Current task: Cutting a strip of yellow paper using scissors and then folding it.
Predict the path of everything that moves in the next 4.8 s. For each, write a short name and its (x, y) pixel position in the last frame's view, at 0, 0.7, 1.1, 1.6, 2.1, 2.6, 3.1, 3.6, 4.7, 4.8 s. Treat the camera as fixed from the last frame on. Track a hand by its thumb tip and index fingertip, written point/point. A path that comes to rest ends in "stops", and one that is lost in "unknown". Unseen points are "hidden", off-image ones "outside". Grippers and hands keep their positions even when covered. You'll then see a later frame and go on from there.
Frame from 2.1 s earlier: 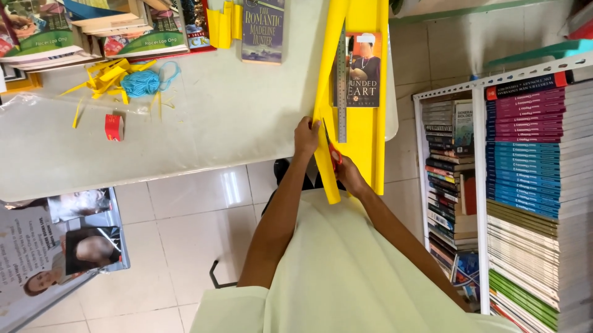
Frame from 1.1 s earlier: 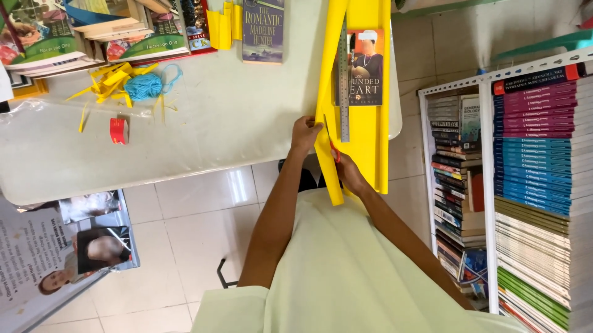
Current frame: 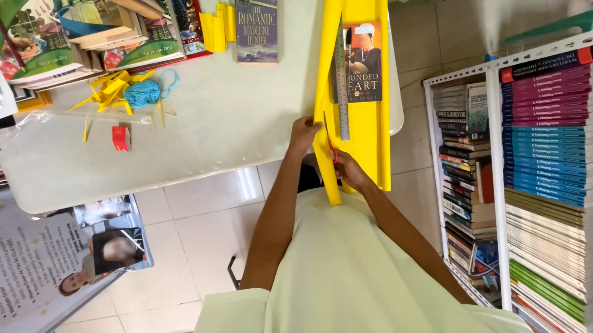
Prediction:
left hand: (321, 123)/(319, 121) (320, 119)/(319, 123) (320, 118)/(320, 124) (320, 118)/(318, 122) (316, 99)/(312, 105) (307, 94)/(308, 107) stops

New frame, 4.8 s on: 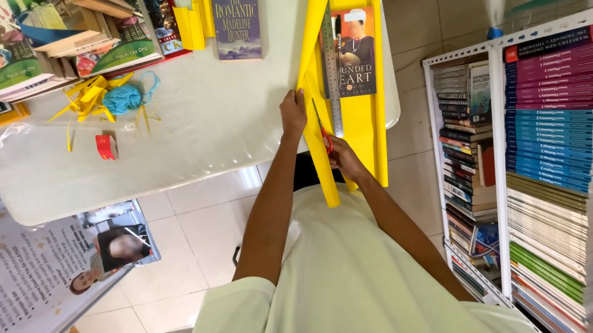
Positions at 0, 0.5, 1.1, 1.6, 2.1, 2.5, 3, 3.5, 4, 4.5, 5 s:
left hand: (301, 89)/(302, 101) (299, 90)/(300, 101) (301, 89)/(301, 98) (294, 77)/(297, 82) (295, 76)/(298, 85) (296, 76)/(299, 86) (297, 77)/(300, 89) (298, 83)/(299, 89) stops
right hand: (325, 137)/(319, 144) (325, 134)/(317, 140) (326, 135)/(323, 145) (320, 137)/(317, 145) (320, 133)/(313, 136) (321, 133)/(316, 137) (321, 127)/(316, 138) (317, 132)/(312, 139) (317, 129)/(309, 133) (317, 127)/(317, 139) (315, 129)/(313, 137)

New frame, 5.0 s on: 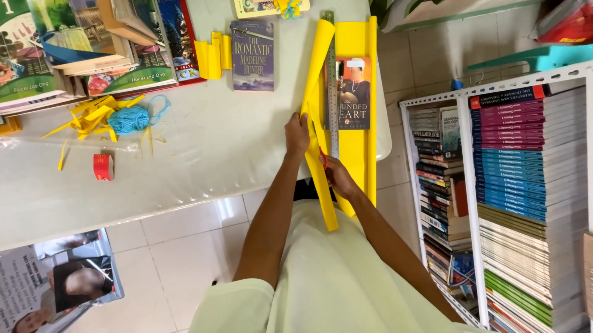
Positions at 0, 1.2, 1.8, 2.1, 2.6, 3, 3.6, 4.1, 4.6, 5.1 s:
red-handled scissors: (322, 153) (321, 149) (321, 147) (321, 146) (323, 161) (320, 167) (346, 188) (323, 202) (323, 192) (367, 177)
left hand: (304, 113)/(304, 120) (306, 115)/(304, 123) (301, 101)/(302, 108) (300, 102)/(302, 108) (300, 111)/(298, 120) (303, 126)/(297, 116) (303, 143)/(300, 118) (306, 153)/(299, 136) (301, 153)/(295, 142) (297, 87)/(293, 82)
right hand: (321, 155)/(318, 163) (322, 152)/(320, 159) (322, 147)/(317, 155) (321, 147)/(318, 156) (326, 162)/(319, 167) (322, 173)/(315, 175) (346, 198)/(345, 199) (330, 220)/(333, 212) (325, 207)/(321, 204) (363, 193)/(364, 188)

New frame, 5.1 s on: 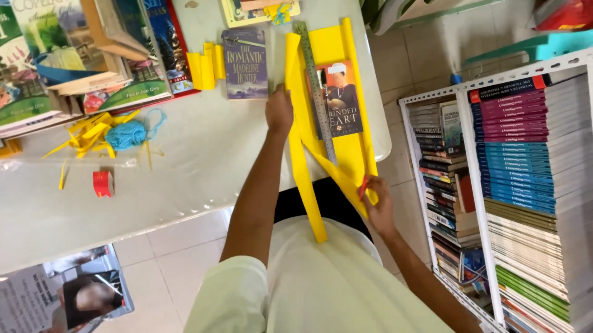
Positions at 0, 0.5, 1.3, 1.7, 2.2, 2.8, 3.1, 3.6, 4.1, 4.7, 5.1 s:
red-handled scissors: (365, 179) (377, 149) (318, 189) (314, 174) (312, 166) (308, 163) (307, 163) (306, 161) (306, 158) stops
large yellow paper sheet: (342, 144) (321, 140) (317, 140) (317, 145) stops
left hand: (290, 92)/(286, 87) (273, 80)/(272, 57) (292, 141)/(284, 117) (293, 149)/(283, 126) (293, 149)/(283, 128) (287, 144)/(284, 129) stops
right hand: (362, 195)/(362, 190) (374, 162)/(376, 156) (323, 194)/(322, 201) (319, 181)/(317, 190) (316, 171)/(315, 185) (311, 169)/(312, 181) (311, 170)/(313, 178) (310, 168)/(311, 176) (309, 164)/(311, 174) stops

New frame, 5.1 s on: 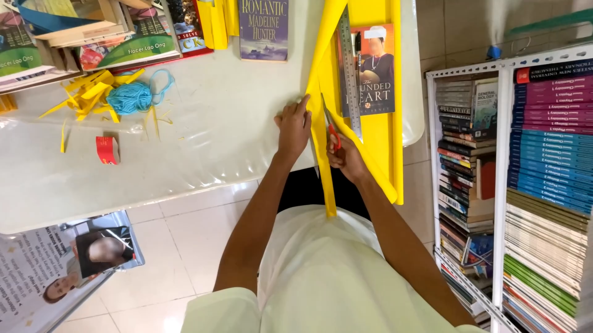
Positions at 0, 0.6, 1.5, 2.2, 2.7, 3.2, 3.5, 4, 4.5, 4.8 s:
red-handled scissors: (331, 128) (332, 125) (360, 76) (351, 64) (360, 59) (329, 144) (336, 166) (320, 124) (315, 105) (314, 103)
large yellow paper sheet: (347, 122) (349, 121) (349, 120) (339, 110) (340, 101) (343, 101) (341, 102) (336, 101) stops
orange and black paperback (Wounded Heart): (370, 69) (370, 69) (369, 64) (374, 62) stops
steel ruler: (349, 65) (349, 65) (349, 66) (352, 62) (361, 54) stops
left hand: (310, 115)/(308, 96) (312, 76)/(310, 85) (312, 73)/(311, 83) (326, 82)/(318, 82) (321, 85)/(314, 85) (298, 72)/(297, 80) (299, 71)/(297, 79) (293, 76)/(294, 79) stops
right hand: (334, 135)/(335, 147) (335, 132)/(335, 145) (358, 97)/(372, 85) (343, 85)/(371, 70) (353, 81)/(382, 65) (328, 157)/(327, 163) (338, 178)/(341, 187) (322, 132)/(323, 145) (319, 114)/(312, 110) (319, 113)/(315, 103)

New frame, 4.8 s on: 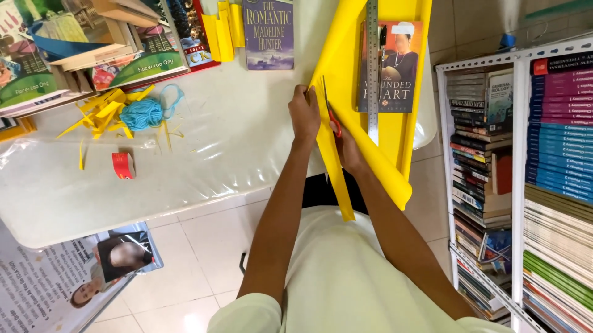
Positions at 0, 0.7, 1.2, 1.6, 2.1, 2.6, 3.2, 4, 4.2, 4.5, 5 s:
red-handled scissors: (330, 111) (332, 109) (333, 108) (333, 106) (333, 102) (333, 96) (332, 89) (331, 82) (331, 80) (333, 79) (333, 74)
large yellow paper sheet: (352, 106) (353, 104) (354, 103) (355, 102) (355, 103) (356, 100) (355, 95) (356, 89) stops
left hand: (312, 86)/(311, 91) (312, 61)/(315, 75) (314, 62)/(316, 76) (315, 63)/(316, 76) (315, 64)/(318, 77) (315, 64)/(318, 78) (314, 65)/(317, 79) (315, 67)/(318, 81) (315, 56)/(316, 63) (313, 44)/(317, 55) (312, 46)/(315, 59)
right hand: (335, 122)/(331, 111) (335, 121)/(327, 118) (335, 121)/(324, 117) (334, 117)/(322, 113) (335, 114)/(328, 105) (335, 108)/(326, 107) (335, 100)/(328, 99) (335, 89)/(329, 89) (333, 91)/(328, 92) (336, 90)/(328, 88) (335, 85)/(329, 88)

